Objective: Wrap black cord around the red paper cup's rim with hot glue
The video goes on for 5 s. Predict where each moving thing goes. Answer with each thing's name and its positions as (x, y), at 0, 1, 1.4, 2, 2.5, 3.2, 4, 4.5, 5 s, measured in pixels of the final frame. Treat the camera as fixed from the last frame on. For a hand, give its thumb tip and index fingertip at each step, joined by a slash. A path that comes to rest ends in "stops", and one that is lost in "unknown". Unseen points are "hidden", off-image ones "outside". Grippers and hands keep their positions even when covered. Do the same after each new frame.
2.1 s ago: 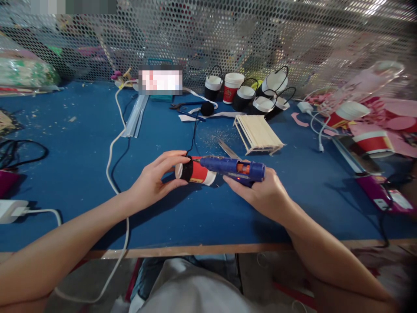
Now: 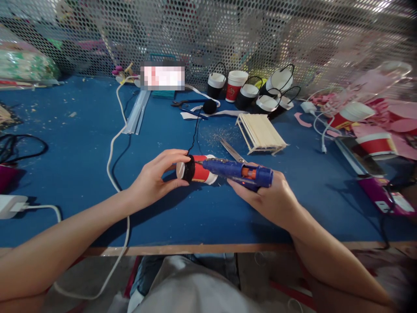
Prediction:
blue hot glue gun: (240, 172) (241, 170) (239, 176) (237, 180) (240, 172) (239, 164) (268, 123) (272, 133) (272, 133)
black cord: (195, 135) (195, 135) (195, 135) (195, 135) (195, 135) (195, 135) (195, 135) (197, 140) (211, 149)
left hand: (187, 183)/(191, 162) (187, 183)/(192, 166) (186, 183)/(189, 160) (187, 178)/(185, 156) (186, 186)/(190, 162) (188, 185)/(192, 168) (187, 182)/(190, 165) (187, 183)/(194, 169) (189, 184)/(188, 157)
right hand: (231, 182)/(240, 184) (233, 181)/(243, 185) (230, 187)/(241, 189) (230, 190)/(238, 192) (231, 184)/(245, 188) (228, 175)/(236, 182) (267, 126)/(273, 136) (188, 146)/(204, 165) (210, 133)/(215, 143)

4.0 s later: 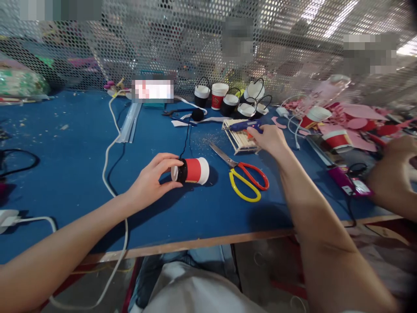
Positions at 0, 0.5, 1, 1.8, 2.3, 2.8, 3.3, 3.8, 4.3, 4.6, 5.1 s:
red paper cup with black cord wrapping: (191, 171) (192, 173) (192, 170) (201, 187) (204, 188) (201, 185) (199, 186) (197, 183) stops
black cord: (187, 140) (187, 144) (200, 150) (201, 151) (198, 150) (198, 148) (196, 149) (200, 148) stops
left hand: (181, 182)/(182, 166) (181, 183)/(186, 169) (183, 183)/(180, 160) (187, 199)/(190, 173) (187, 202)/(194, 178) (187, 194)/(194, 176) (187, 196)/(190, 177) (187, 196)/(195, 174) stops
right hand: (248, 129)/(254, 137) (179, 149)/(195, 166) (197, 136)/(203, 144) (196, 143)/(205, 151) (189, 158)/(198, 164) (188, 161)/(198, 167) (186, 162)/(194, 168) (203, 152)/(205, 157) (256, 151)/(267, 144) (270, 147)/(267, 150) (302, 210)/(310, 234)

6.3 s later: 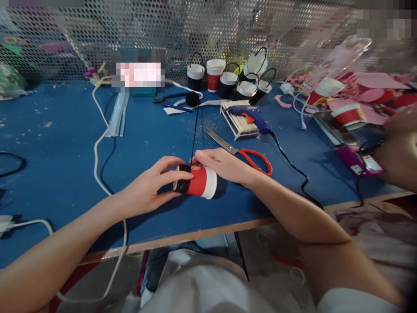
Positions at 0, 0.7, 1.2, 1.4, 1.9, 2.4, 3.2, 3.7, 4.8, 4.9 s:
red paper cup with black cord wrapping: (196, 181) (200, 186) (202, 188) (198, 182) (193, 173) (189, 168) (186, 164) (185, 163) (187, 166) (187, 167)
blue hot glue gun: (251, 116) (251, 116) (251, 116) (251, 116) (249, 112) (235, 123) (224, 152) stops
black cord: (194, 142) (192, 144) (189, 143) (189, 128) stops
left hand: (179, 189)/(191, 177) (186, 196)/(196, 180) (189, 198)/(198, 174) (186, 192)/(192, 167) (182, 185)/(184, 161) (178, 179)/(181, 155) (176, 174)/(178, 150) (176, 174)/(177, 150) (178, 177)/(180, 152) (178, 178)/(180, 152)
right hand: (193, 155)/(191, 169) (188, 162)/(192, 165) (186, 161)/(188, 163) (222, 123)/(220, 128) (251, 122)/(255, 118) (229, 144)/(233, 143) (215, 166)/(222, 167) (216, 169)/(229, 172) (219, 167)/(227, 169) (217, 166)/(228, 169)

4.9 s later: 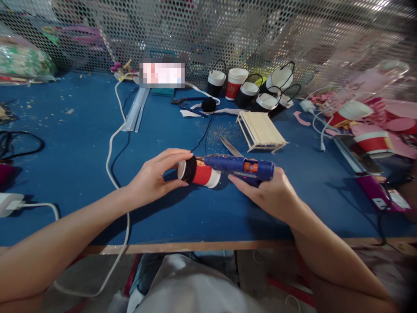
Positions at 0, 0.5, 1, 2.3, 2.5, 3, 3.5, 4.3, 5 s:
red paper cup with black cord wrapping: (200, 173) (201, 174) (201, 174) (198, 166) (198, 168) (199, 171) (206, 181) (207, 188) (210, 190)
blue hot glue gun: (242, 168) (244, 167) (241, 166) (269, 138) (281, 122) (270, 121) (278, 132) stops
black cord: (206, 133) (206, 133) (206, 133) (206, 133) (206, 133) (206, 133) (206, 138) (215, 149) (208, 146)
left hand: (189, 184)/(195, 157) (189, 183)/(196, 159) (188, 184)/(196, 160) (188, 180)/(190, 153) (188, 181)/(190, 153) (189, 183)/(191, 156) (191, 191)/(202, 168) (194, 198)/(200, 171) (194, 198)/(203, 178)
right hand: (231, 177)/(241, 181) (235, 177)/(241, 181) (233, 176)/(238, 179) (251, 153)/(251, 156) (265, 130)/(267, 134) (266, 124)/(274, 136) (201, 154)/(209, 176) (213, 145)/(217, 154) (197, 159)/(209, 165)

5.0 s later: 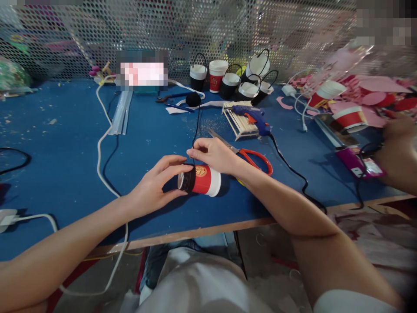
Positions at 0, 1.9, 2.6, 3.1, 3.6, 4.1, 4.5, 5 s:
red paper cup with black cord wrapping: (200, 180) (192, 173) stops
blue hot glue gun: (255, 117) (254, 114) (298, 56) (245, 110) (249, 107) (250, 108) (255, 108) (253, 114)
black cord: (195, 139) (201, 110) stops
long translucent glue stick: hidden hidden hidden (182, 109) (196, 131) (197, 132) (197, 134) (196, 139)
right hand: (185, 152)/(198, 157) (256, 129)/(263, 118) (288, 101)/(279, 95) (249, 119)/(235, 122) (241, 127)/(236, 137) (241, 127)/(236, 140) (242, 130)/(236, 139) (235, 139)/(231, 150)

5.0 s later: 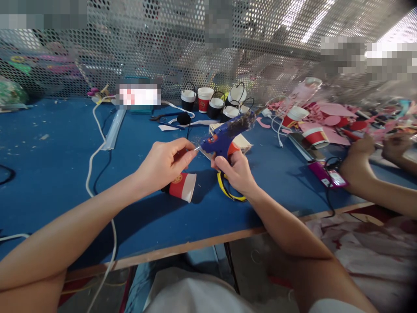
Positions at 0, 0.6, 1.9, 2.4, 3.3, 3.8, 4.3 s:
red paper cup with black cord wrapping: (180, 186) (180, 186) (180, 186) (181, 185) (185, 181) stops
blue hot glue gun: (224, 138) (221, 142) (235, 130) (219, 145) (211, 155) stops
black cord: (188, 132) (188, 132) (188, 132) (188, 132) (188, 132) (188, 132) (174, 152)
long translucent glue stick: (184, 156) (182, 159) (254, 209) (270, 149) (270, 180) (271, 182) (273, 183)
left hand: (197, 153)/(195, 156) (197, 155)/(192, 156) (193, 162)/(183, 150) (175, 194)/(175, 175) (185, 174)/(190, 161) (182, 167)/(181, 161) (180, 168)/(173, 170)
right hand: (216, 155)/(215, 165) (210, 159)/(212, 164) (223, 143)/(227, 141) (211, 157)/(208, 157) (197, 169)/(196, 168) stops

